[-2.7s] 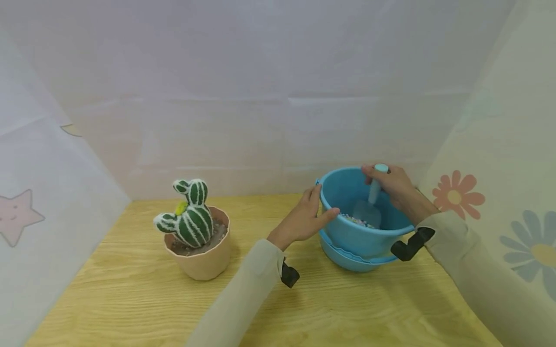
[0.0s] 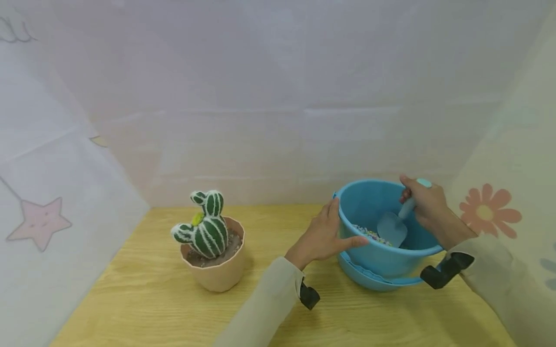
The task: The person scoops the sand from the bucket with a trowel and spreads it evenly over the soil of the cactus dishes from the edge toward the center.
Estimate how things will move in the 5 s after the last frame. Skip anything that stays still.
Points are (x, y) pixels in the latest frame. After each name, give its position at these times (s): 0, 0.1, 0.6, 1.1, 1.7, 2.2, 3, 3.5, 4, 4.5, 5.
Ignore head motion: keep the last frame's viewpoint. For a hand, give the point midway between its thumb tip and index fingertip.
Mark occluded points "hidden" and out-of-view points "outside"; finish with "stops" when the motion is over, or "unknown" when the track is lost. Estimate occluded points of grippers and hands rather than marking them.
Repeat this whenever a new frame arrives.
light blue trowel: (402, 215) (400, 214) (400, 220) (403, 216) (397, 222) (390, 219) (395, 210) (403, 204) (409, 205) (406, 200) (405, 200)
right hand: (409, 184) (407, 183) (412, 181) (402, 193) (411, 192) (432, 187) (462, 188) (477, 185) (483, 188) (482, 188) (487, 190)

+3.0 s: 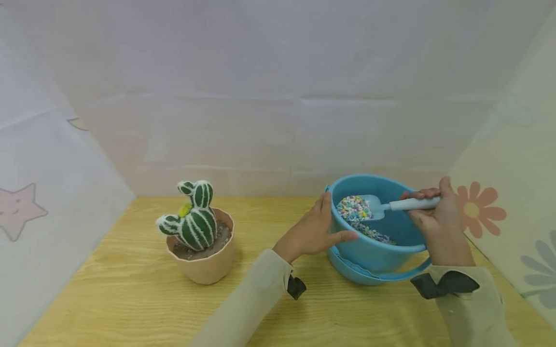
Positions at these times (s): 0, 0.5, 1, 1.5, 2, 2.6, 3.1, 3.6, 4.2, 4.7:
light blue trowel: (387, 206) (395, 201) (401, 202) (397, 197) (397, 197) (392, 196) (386, 196) (389, 206) (388, 207) (388, 202)
right hand: (453, 186) (468, 184) (474, 187) (473, 187) (478, 189) (471, 188) (463, 189) (454, 188) (449, 191) (457, 188)

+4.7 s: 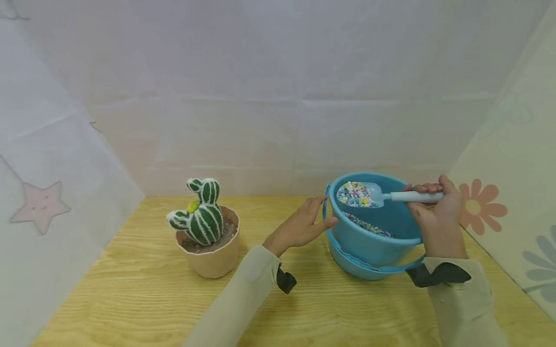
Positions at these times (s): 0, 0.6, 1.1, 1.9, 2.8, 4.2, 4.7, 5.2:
light blue trowel: (387, 197) (378, 194) (374, 194) (375, 195) (364, 191) (358, 190) stops
left hand: (338, 207) (331, 207) (321, 209) (301, 218) (283, 238) (243, 262) (219, 262) (193, 251)
right hand: (451, 181) (442, 179) (438, 179) (440, 180) (429, 176) (421, 174) stops

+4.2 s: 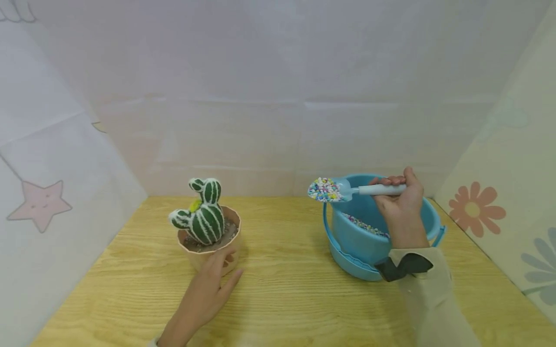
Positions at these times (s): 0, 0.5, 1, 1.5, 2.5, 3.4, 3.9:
light blue trowel: (355, 190) (355, 190) (356, 191) (349, 185) (323, 182) (300, 186) (290, 191)
left hand: (244, 260) (221, 260) (195, 250) (183, 236) (189, 224) stops
right hand: (415, 174) (418, 174) (418, 175) (410, 167) (379, 162) (352, 165) (340, 169)

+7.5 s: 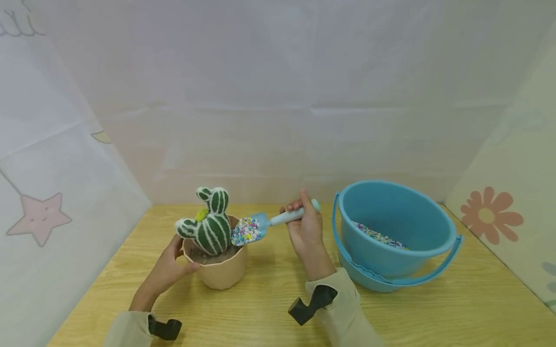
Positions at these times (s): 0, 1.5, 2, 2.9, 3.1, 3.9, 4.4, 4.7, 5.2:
right hand: (309, 198) (298, 196) (299, 195) (300, 194) (297, 196) (296, 195) (297, 194) (295, 196) (288, 199)

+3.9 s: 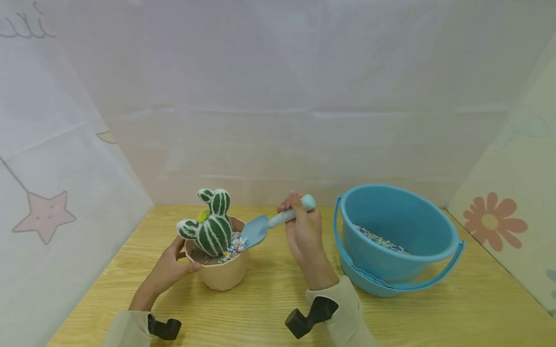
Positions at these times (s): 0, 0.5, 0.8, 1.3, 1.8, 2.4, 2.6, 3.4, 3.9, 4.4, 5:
light blue trowel: (271, 223) (273, 221) (271, 222) (267, 223) (269, 223) (269, 222) (270, 223) (275, 221) (275, 221) (275, 222) (285, 222)
right hand: (297, 198) (298, 197) (295, 198) (288, 201) (289, 201) (287, 203) (290, 201) (296, 198) (295, 200) (294, 200) (313, 201)

